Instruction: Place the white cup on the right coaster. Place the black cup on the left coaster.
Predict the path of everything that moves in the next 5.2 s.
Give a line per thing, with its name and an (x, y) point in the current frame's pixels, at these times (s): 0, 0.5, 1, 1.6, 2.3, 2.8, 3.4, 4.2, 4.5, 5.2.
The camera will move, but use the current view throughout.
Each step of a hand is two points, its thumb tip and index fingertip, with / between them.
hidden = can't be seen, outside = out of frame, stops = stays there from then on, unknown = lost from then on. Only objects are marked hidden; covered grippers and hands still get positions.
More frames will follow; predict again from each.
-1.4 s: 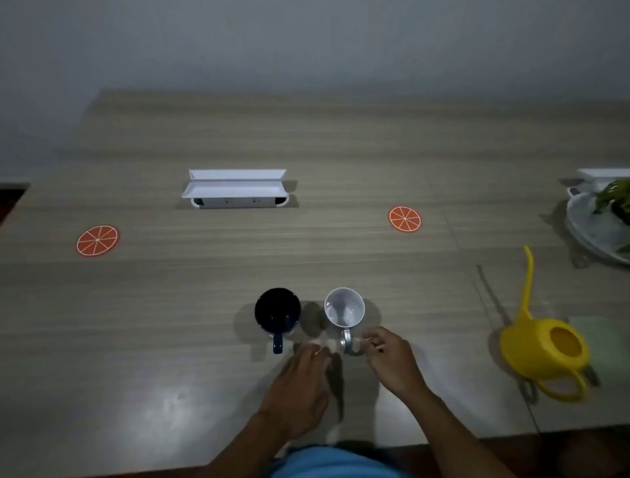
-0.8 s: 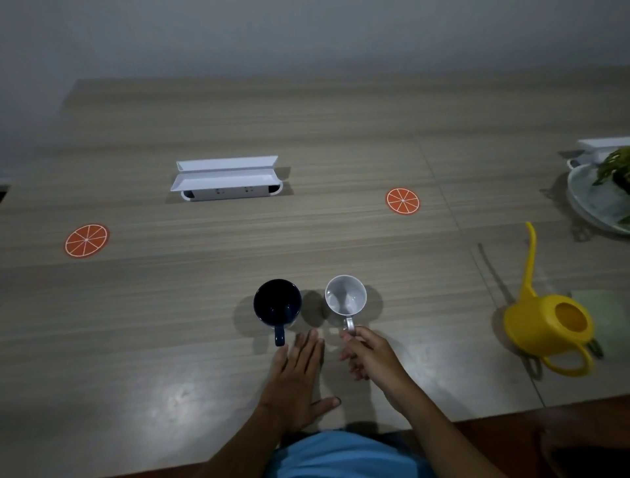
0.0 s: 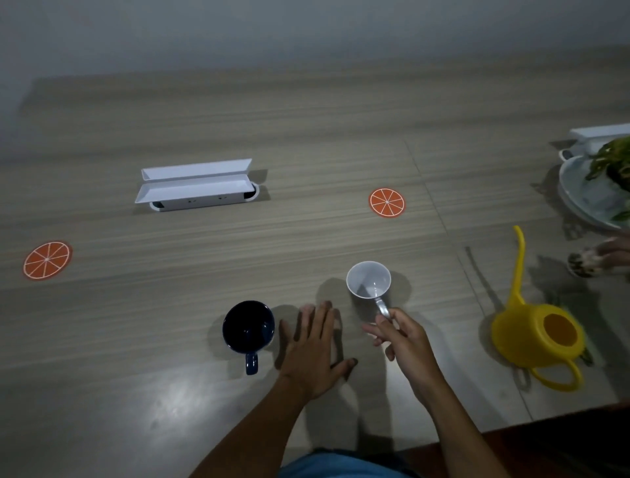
white cup: (368, 285) (373, 245) (398, 209) (398, 186) (398, 190) stops
black cup: (249, 328) (249, 328) (249, 328) (249, 328) (249, 328) (249, 328) (249, 328) (249, 328) (250, 328) (214, 326)
left hand: (356, 358)/(331, 306) (358, 288)/(329, 258) (354, 287)/(329, 258) (353, 287)/(330, 258) (352, 288)/(330, 260) (352, 289)/(330, 262) (345, 314)/(328, 288) (259, 387)/(256, 377) (254, 376)/(251, 376) (203, 357)/(215, 350)
right hand: (376, 318)/(378, 329) (393, 264)/(390, 275) (410, 223)/(405, 231) (409, 197)/(403, 204) (404, 202)/(399, 208) (402, 209)/(395, 210) (379, 303)/(374, 298) (315, 375)/(342, 330) (315, 379)/(339, 334) (265, 380)/(282, 336)

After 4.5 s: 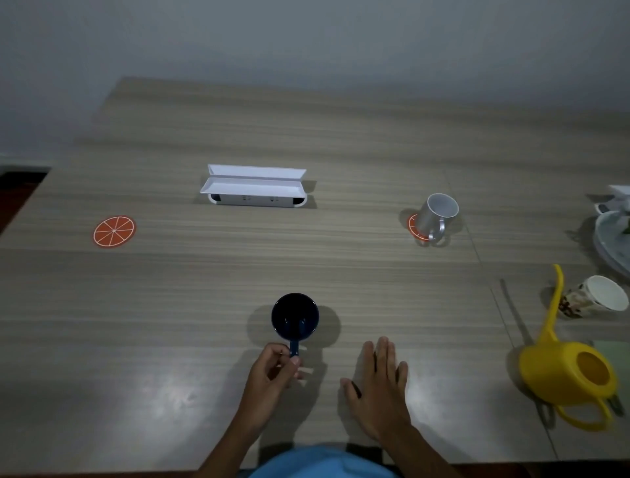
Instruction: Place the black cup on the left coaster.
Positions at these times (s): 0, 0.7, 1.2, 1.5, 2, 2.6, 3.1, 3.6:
black cup: (295, 318) (263, 310) (135, 284) (104, 255) (85, 217) (92, 208) stops
left hand: (296, 362)/(292, 362) (253, 336)/(263, 332) (122, 302)/(142, 303) (95, 275)/(106, 274) (80, 243)/(79, 241) (77, 228)/(78, 234) stops
right hand: (348, 377)/(372, 340) (301, 370)/(318, 333) (183, 339)/(209, 295) (162, 343)/(193, 296) stops

